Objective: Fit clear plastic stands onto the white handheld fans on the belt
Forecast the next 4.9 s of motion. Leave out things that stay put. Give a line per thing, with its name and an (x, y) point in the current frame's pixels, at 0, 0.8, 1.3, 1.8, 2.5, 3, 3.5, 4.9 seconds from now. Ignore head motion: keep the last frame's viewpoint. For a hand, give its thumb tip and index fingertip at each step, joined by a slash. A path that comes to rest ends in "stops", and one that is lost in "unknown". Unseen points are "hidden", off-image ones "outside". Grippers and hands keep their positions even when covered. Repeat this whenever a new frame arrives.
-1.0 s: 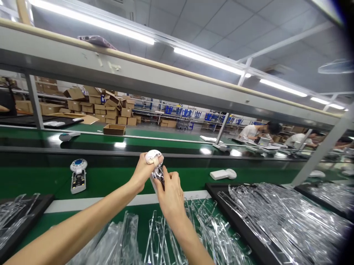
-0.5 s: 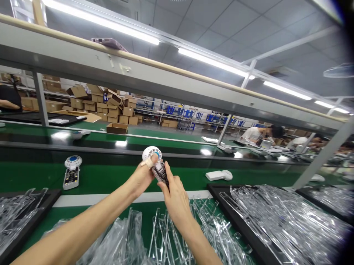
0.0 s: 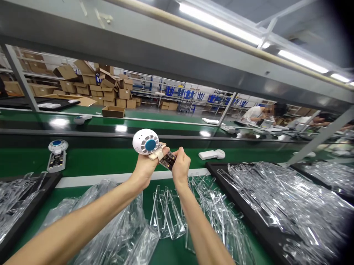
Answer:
white handheld fan: (155, 149) outside stops
white handheld fan: (212, 155) (212, 155) (198, 153) (195, 143) (137, 154) (114, 157) (123, 150) outside
clear plastic stand: (168, 159) outside stops
clear plastic stand: hidden hidden hidden hidden (152, 169) (144, 164) (130, 155) outside
bunch of clear plastic bags: (111, 225) (111, 225) (111, 225) (111, 225) (111, 225) (111, 225) (111, 225) (145, 200)
left hand: (173, 148)/(165, 145) (172, 142)/(168, 133) (210, 162)/(210, 154) (179, 128)/(178, 125) (149, 146)/(154, 145) (153, 158)/(147, 147) (132, 144)/(129, 148) (159, 163)/(158, 160)
right hand: (182, 145)/(170, 156) (169, 209)/(168, 186) unknown

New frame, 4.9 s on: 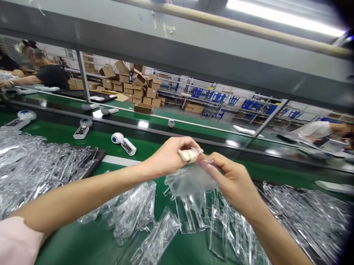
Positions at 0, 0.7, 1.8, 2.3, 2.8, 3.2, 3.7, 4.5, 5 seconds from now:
bunch of clear plastic bags: (191, 184) (169, 203) (230, 210) (210, 202) (196, 207) (158, 208) (187, 213) (221, 223) (216, 218)
right hand: (204, 162)/(199, 166) (159, 186)/(150, 180) (212, 169)/(199, 154) (189, 160)/(189, 168) (186, 169)/(184, 170) (162, 173)/(162, 174) (186, 179)/(182, 191) (211, 185)/(204, 194) (219, 179)/(212, 192)

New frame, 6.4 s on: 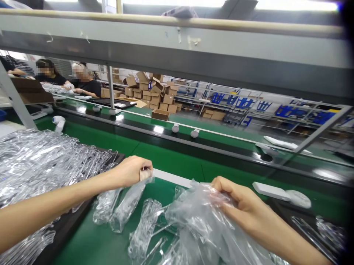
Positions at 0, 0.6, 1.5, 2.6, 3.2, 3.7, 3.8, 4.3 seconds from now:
bunch of clear plastic bags: (207, 228) (209, 252) (200, 218) (193, 218) (200, 220) (193, 228) (190, 236) (178, 231)
left hand: (147, 174)/(148, 178) (185, 172)/(178, 171) (144, 189)/(145, 184) (131, 182)/(132, 174) (130, 173)/(137, 177) (143, 165)/(145, 168) (145, 165)/(147, 169) (151, 169)/(153, 172)
right hand: (210, 192)/(217, 206) (213, 208)/(223, 226) (202, 180)/(207, 193) (194, 185)/(202, 200) (199, 189)/(203, 208) (200, 196)/(206, 218) (200, 199)/(209, 220) (204, 204)/(204, 226)

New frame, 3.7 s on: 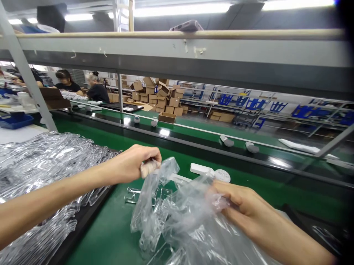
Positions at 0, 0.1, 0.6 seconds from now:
bunch of clear plastic bags: (202, 225) (199, 231) (188, 225)
left hand: (154, 165)/(155, 168) (156, 165)/(157, 168) (161, 168)/(163, 171)

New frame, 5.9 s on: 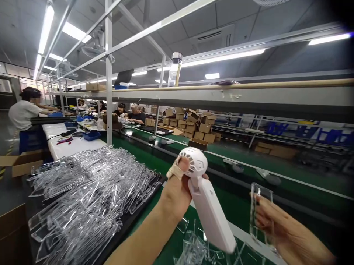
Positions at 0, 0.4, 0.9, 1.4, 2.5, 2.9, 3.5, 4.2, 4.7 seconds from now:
white handheld fan: (205, 195) (228, 221) (229, 217) (242, 214) (251, 198) (244, 203) (191, 174) (158, 155) (158, 155)
white handheld fan: hidden outside outside outside outside outside outside (227, 193) (271, 187)
clear plastic stand: (262, 215) (270, 190) (307, 239) (258, 228) (269, 219) (267, 220) (190, 178) (156, 157) (156, 157)
clear plastic stand: hidden hidden hidden hidden hidden hidden (232, 250) (245, 251) (242, 206)
left hand: (189, 156)/(192, 156) (205, 175)/(219, 184) (209, 177)/(224, 186) (217, 177)/(230, 182) (244, 195)/(240, 196) (245, 203)/(236, 195) (197, 169)/(188, 165) (223, 209)/(223, 195) (233, 168)/(231, 168)
right hand: (255, 202)/(251, 196) (257, 186)/(251, 189) (320, 257)/(288, 240) (259, 238)/(240, 220) (264, 230)/(257, 210) (280, 214)/(252, 218) (230, 259)/(237, 261) (249, 262)/(237, 242) (246, 208)/(249, 193)

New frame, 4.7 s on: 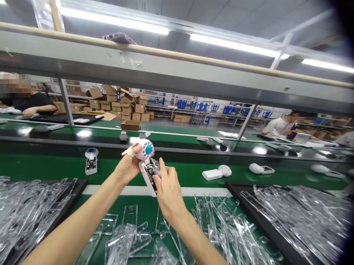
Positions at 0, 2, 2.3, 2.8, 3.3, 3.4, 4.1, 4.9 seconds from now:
white handheld fan: (148, 163) (110, 155) stops
white handheld fan: hidden (125, 160) (130, 156) (141, 168) (142, 166) (141, 166) (137, 167) (161, 159)
white handheld fan: (217, 173) (217, 173) (217, 173) (217, 173) (217, 173) (217, 173) (217, 173) (136, 168)
clear plastic stand: (154, 174) (113, 158) stops
clear plastic stand: hidden (163, 214) (161, 210) (151, 178) (147, 176) (146, 175) (148, 177) (165, 163)
left hand: (143, 144)/(144, 144) (125, 153)/(120, 154) (135, 142)/(127, 138) (142, 144)/(140, 145) (143, 151)/(138, 147) (144, 151)/(137, 146) (147, 161)/(149, 162) (152, 164)/(148, 155)
right hand: (156, 173)/(160, 158) (172, 198)/(158, 199) (170, 200)/(165, 204) (155, 185)/(156, 162) (149, 184)/(151, 165) (148, 184)/(150, 166) (154, 180)/(154, 163) (168, 160)/(168, 165)

